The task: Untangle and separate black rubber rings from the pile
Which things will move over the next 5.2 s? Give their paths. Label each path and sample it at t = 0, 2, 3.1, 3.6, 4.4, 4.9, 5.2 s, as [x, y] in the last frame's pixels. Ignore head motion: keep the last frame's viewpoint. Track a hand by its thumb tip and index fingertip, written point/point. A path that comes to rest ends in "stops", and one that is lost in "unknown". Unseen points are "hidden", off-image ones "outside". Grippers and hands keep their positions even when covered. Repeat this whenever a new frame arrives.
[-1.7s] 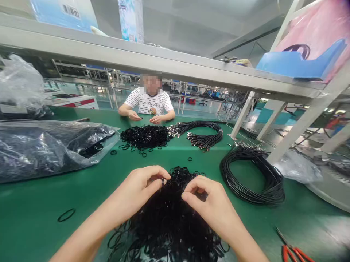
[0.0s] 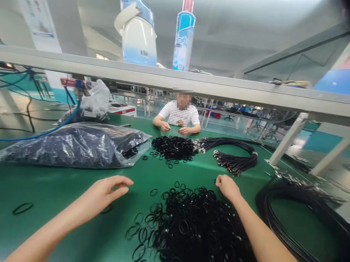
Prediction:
black rubber ring: [106, 210] [24, 209] hidden hidden hidden hidden hidden
handful of black rubber rings: hidden hidden hidden [133, 144] [201, 208] [202, 224] [193, 217]
left hand: [130, 186]/[132, 184] [30, 205]/[23, 211] [144, 148]/[145, 144] [140, 148]/[139, 146] [200, 209]/[202, 199] [204, 207]/[206, 202] [192, 204]/[195, 196]

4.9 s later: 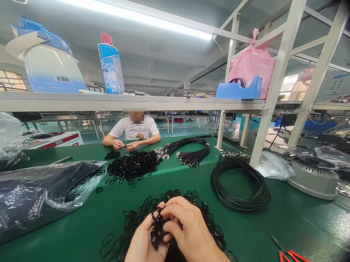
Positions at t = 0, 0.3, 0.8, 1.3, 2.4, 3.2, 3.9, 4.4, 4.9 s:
handful of black rubber rings: [158, 229] [150, 227] [151, 233] [145, 228] [150, 223] [156, 220] [157, 222] [164, 222] [160, 220]
left hand: [163, 212]/[162, 206] [153, 216]/[153, 206] [154, 215]/[155, 210] [146, 210]/[150, 206] [154, 207]/[158, 210] [170, 211]/[171, 216] [171, 212]/[173, 219] [171, 215]/[174, 221] [170, 213]/[167, 224]
right hand: [173, 224]/[156, 221] [169, 224]/[157, 222] [162, 230]/[153, 229] [159, 239]/[154, 236] [168, 210]/[169, 204] [175, 213]/[171, 208] [179, 218]/[172, 221] [176, 206]/[171, 207] [177, 209]/[169, 206]

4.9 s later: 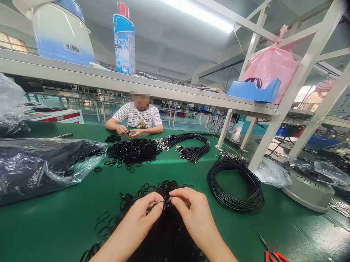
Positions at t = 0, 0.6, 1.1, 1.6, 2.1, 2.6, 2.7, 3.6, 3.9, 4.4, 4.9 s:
handful of black rubber rings: [157, 207] [159, 211] [156, 210] [155, 213] [154, 211] [154, 212] [155, 212] [157, 214] [143, 204] [159, 213] [157, 210]
left hand: [168, 201]/[164, 211] [170, 204]/[172, 205] [166, 200]/[162, 211] [172, 203]/[172, 206] [164, 193]/[168, 201] [164, 194]/[168, 202] [166, 195]/[169, 205] [169, 200]/[162, 214] [155, 189]/[156, 199] [167, 205]/[173, 209] [162, 207]/[163, 211]
right hand: [175, 198]/[168, 195] [176, 202]/[167, 200] [177, 198]/[174, 200] [164, 207]/[160, 209] [175, 195]/[172, 204] [173, 199]/[170, 199] [171, 199]/[169, 199] [168, 208]/[168, 205] [172, 209]/[172, 208] [162, 224]/[159, 215] [162, 216]/[160, 212]

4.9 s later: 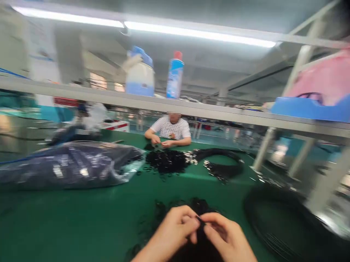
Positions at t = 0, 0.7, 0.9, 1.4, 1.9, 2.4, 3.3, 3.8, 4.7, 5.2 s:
handful of black rubber rings: [196, 222] [195, 209] [191, 205] [197, 212] [193, 215] [191, 220] [195, 221] [182, 218] [200, 219] [200, 206]
left hand: [202, 221]/[202, 225] [199, 202]/[191, 218] [197, 198]/[190, 215] [205, 205]/[196, 223] [205, 210]/[200, 220] [201, 214]/[200, 210] [205, 225]/[205, 216] [184, 199]/[189, 199] [204, 221]/[207, 216] [200, 207]/[201, 207]
right hand: [202, 229]/[199, 224] [210, 217]/[208, 213] [213, 214]/[210, 213] [204, 223]/[203, 227] [218, 213]/[218, 218] [212, 224]/[212, 224] [205, 228]/[199, 225] [213, 222]/[202, 215] [206, 218]/[205, 217] [211, 213]/[212, 214]

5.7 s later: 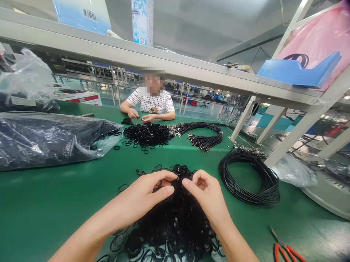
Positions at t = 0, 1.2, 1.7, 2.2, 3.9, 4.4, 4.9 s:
left hand: [174, 186]/[179, 177] [166, 181]/[173, 179] [166, 186]/[173, 179] [146, 162]/[148, 159] unknown
right hand: [186, 179]/[195, 188] [140, 250]/[134, 254] outside [120, 255]/[118, 259] unknown

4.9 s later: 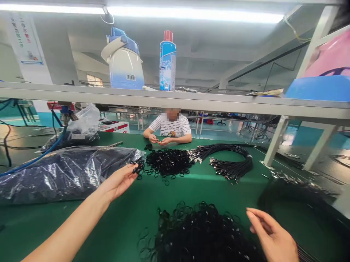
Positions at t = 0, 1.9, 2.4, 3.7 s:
handful of black rubber rings: hidden [206, 256] [209, 256] [203, 242]
right hand: [246, 214]/[246, 214] [231, 248]/[212, 225] [238, 243]/[218, 225] [228, 242]/[217, 231]

